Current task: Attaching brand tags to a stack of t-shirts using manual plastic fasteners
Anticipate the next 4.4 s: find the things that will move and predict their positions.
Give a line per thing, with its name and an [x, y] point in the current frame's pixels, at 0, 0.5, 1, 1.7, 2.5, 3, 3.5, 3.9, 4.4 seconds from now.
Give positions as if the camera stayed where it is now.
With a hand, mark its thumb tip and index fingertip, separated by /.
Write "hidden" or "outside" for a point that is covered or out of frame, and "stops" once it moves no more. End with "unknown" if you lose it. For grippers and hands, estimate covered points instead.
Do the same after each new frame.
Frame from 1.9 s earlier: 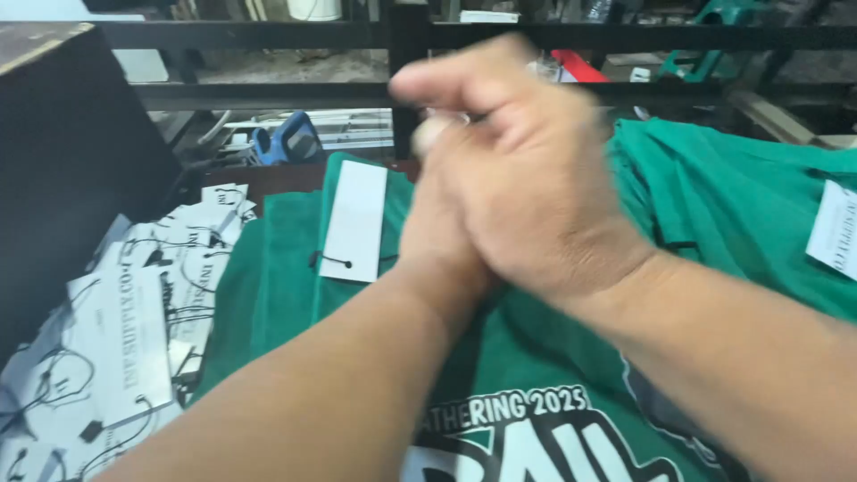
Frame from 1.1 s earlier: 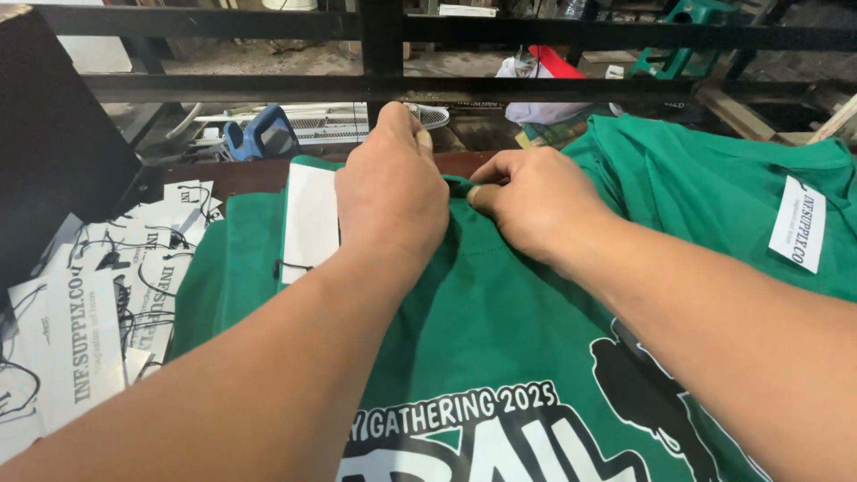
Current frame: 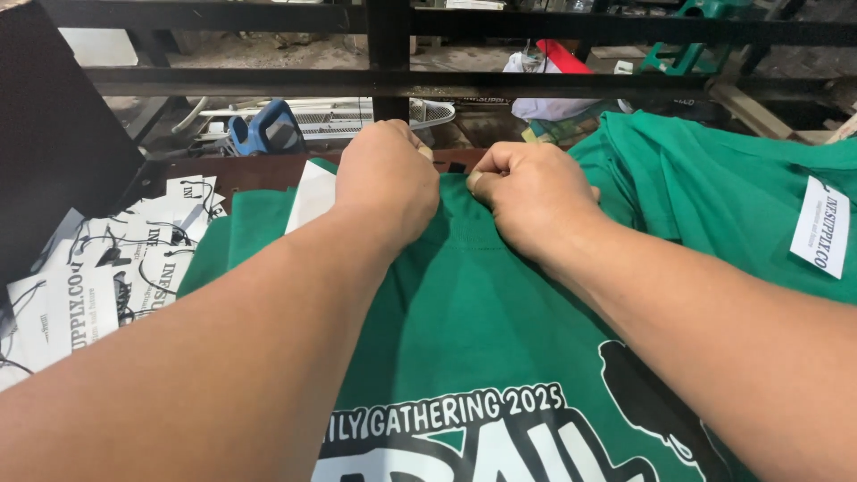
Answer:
white brand tag with black string: [312, 197] [315, 197] [314, 198] [314, 197] [311, 196] [311, 198] [312, 196] [312, 190] [312, 171]
left hand: [422, 159]/[418, 165] [429, 160]/[422, 175] [431, 174]/[427, 180] [436, 157]/[444, 168] [418, 155]/[429, 164] [425, 153]/[437, 164] [435, 159]/[447, 168] [420, 142]/[439, 148] [437, 157]/[434, 157]

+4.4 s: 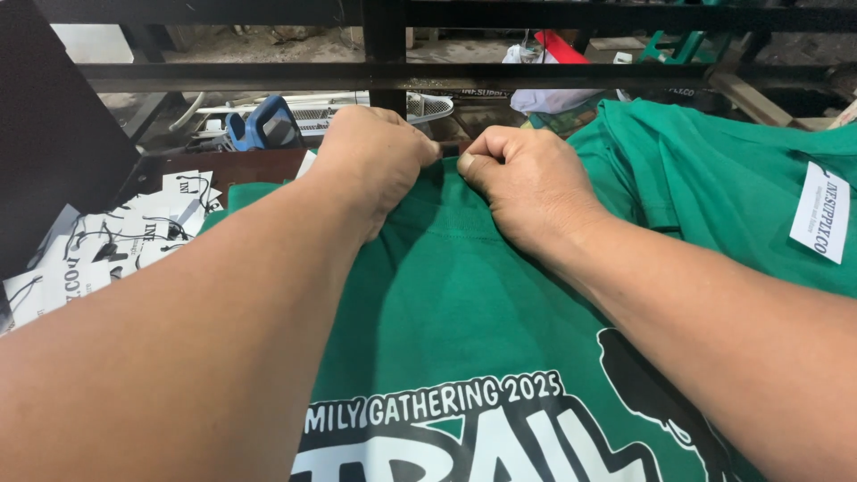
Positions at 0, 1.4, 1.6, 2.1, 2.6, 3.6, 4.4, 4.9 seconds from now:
white brand tag with black string: [307, 163] [308, 179] [308, 182] [308, 180] [309, 180] [305, 189] stops
left hand: [432, 147]/[430, 148] [436, 148]/[442, 160] [438, 149]/[444, 162] [438, 158]/[442, 168] [442, 155]/[442, 168] [403, 147]/[426, 160] [425, 157]/[434, 164] [436, 152]/[446, 161]
right hand: [462, 160]/[456, 170] [463, 163]/[455, 172] [464, 164]/[458, 174] [463, 166]/[462, 184] [465, 170]/[462, 183] [465, 164]/[459, 173] [467, 159]/[457, 168] [467, 156]/[465, 144]

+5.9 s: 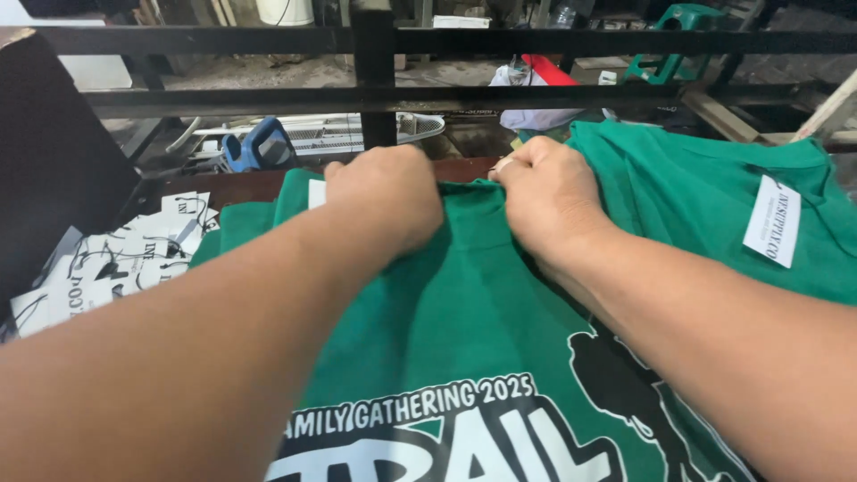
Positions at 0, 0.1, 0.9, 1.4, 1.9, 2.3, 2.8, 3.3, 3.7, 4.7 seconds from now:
green printed t-shirt: [453, 378] [449, 380] [457, 384] [457, 384] [457, 384] [457, 384] [457, 384] [457, 384] [457, 384] [474, 415]
white brand tag with black string: [317, 194] [318, 194] [329, 188] [366, 196] [374, 197] [372, 190] [384, 187] [386, 191] [388, 186] [386, 183]
left hand: [411, 195]/[419, 204] [398, 189]/[401, 199] [415, 244]/[371, 230] [517, 334]/[470, 258] [586, 388]/[558, 297] outside/[591, 351] outside/[624, 378] outside/[618, 401] outside/[620, 413] [601, 384]/[552, 354]
right hand: [498, 172]/[497, 182] [500, 172]/[497, 182] [556, 212]/[554, 227] [592, 267]/[581, 275] [567, 331]/[562, 342] [579, 297]/[566, 286] [586, 300]/[573, 301] [582, 291]/[578, 309] [582, 305]/[569, 295] [666, 424]/[664, 386]

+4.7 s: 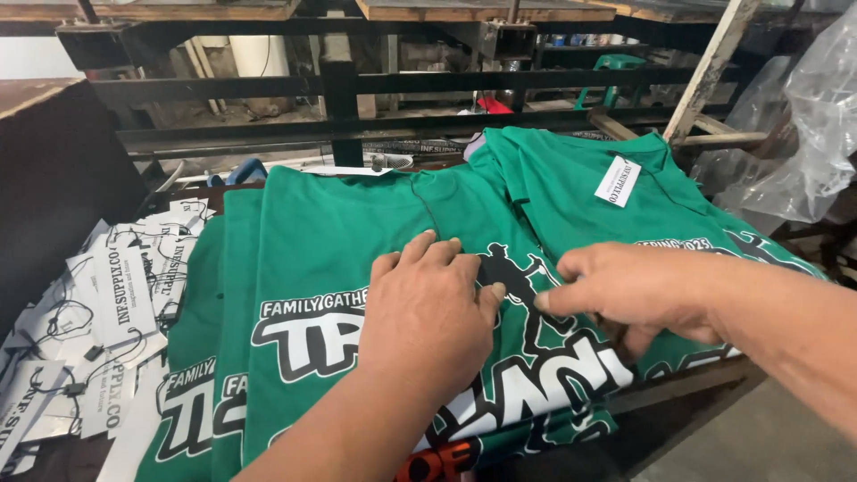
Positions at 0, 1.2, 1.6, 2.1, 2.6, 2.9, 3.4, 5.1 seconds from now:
green printed t-shirt: [408, 305] [418, 301] [397, 304] [388, 298] [404, 299] [403, 295] [409, 290] [682, 249]
left hand: [499, 287]/[471, 279] [510, 330]/[510, 290] [489, 324]/[499, 299] [476, 335]/[499, 284] [521, 367]/[497, 295] [501, 328]/[479, 329] [502, 334]/[487, 333] [808, 301]/[782, 282]
right hand: [537, 302]/[549, 294] [547, 222]/[555, 238] [510, 192]/[521, 186] [483, 148]/[493, 178] [471, 171]/[459, 157] [460, 181]/[447, 156] [461, 159]/[449, 125] [672, 152]/[659, 121]

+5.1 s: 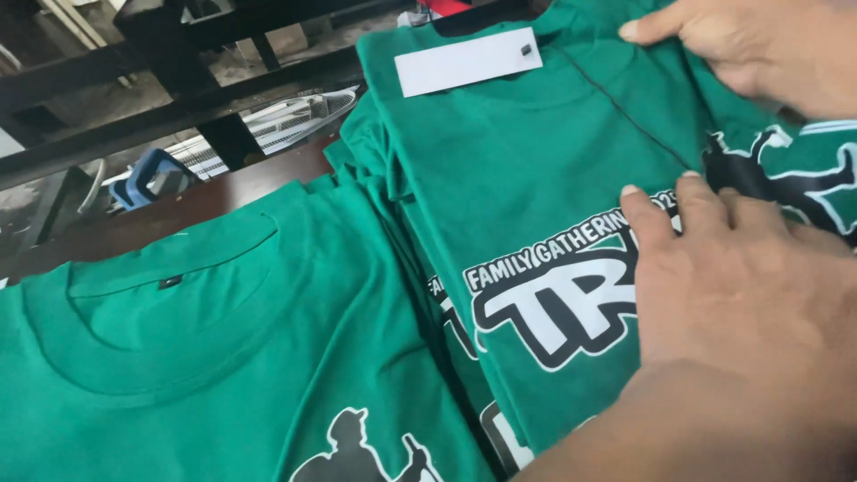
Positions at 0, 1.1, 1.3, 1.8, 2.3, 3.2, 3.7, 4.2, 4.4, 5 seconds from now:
green printed t-shirt: [643, 228] [651, 225] [620, 217] [448, 190] stops
left hand: [843, 304]/[798, 254] [745, 260]/[636, 185] [607, 236]/[547, 154] [194, 317]/[163, 271] [129, 323]/[115, 277] [131, 298]/[115, 257] [132, 258]/[120, 224] [130, 266]/[106, 229] [125, 277]/[82, 246] outside
right hand: [629, 49]/outside [640, 135]/[614, 72] [648, 115]/[636, 53] [486, 86]/[445, 45] [190, 277]/[190, 243] [171, 276]/[189, 240] [166, 238]/[192, 207] [178, 231]/[201, 211] [184, 236]/[199, 219] [184, 236]/[205, 219]

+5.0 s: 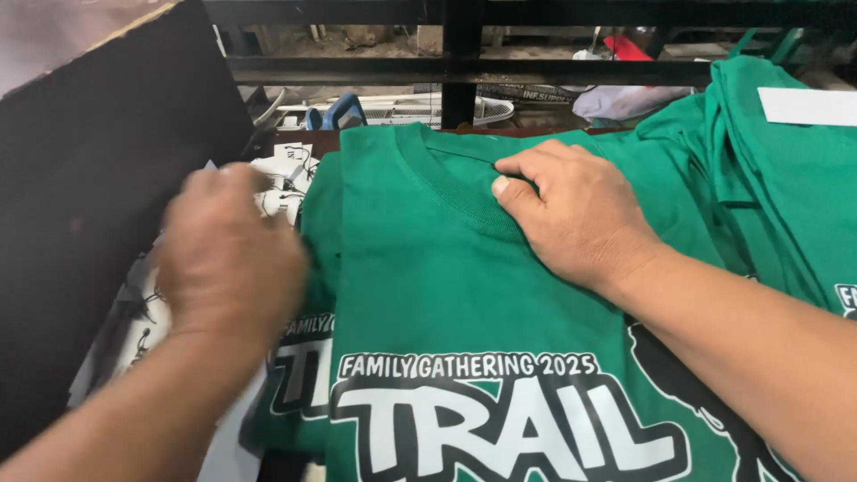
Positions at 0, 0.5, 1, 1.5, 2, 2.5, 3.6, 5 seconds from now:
white brand tag with black string: [231, 254] [237, 244] [203, 206] [236, 205] [190, 149] [166, 52] [402, 176] [386, 145]
left hand: [274, 221]/[267, 189] [252, 281]/[199, 278] [171, 211]/[172, 241] [186, 216]/[200, 231] [150, 184]/[143, 205] [127, 113]/[157, 66] [509, 188]/[520, 118] [449, 176]/[416, 175]
right hand: [502, 182]/[499, 174] [506, 183]/[500, 174] [507, 183]/[503, 176] [505, 182]/[501, 176] [506, 181]/[502, 175] [405, 220]/[381, 181] [540, 186]/[530, 190] [547, 181]/[540, 193]

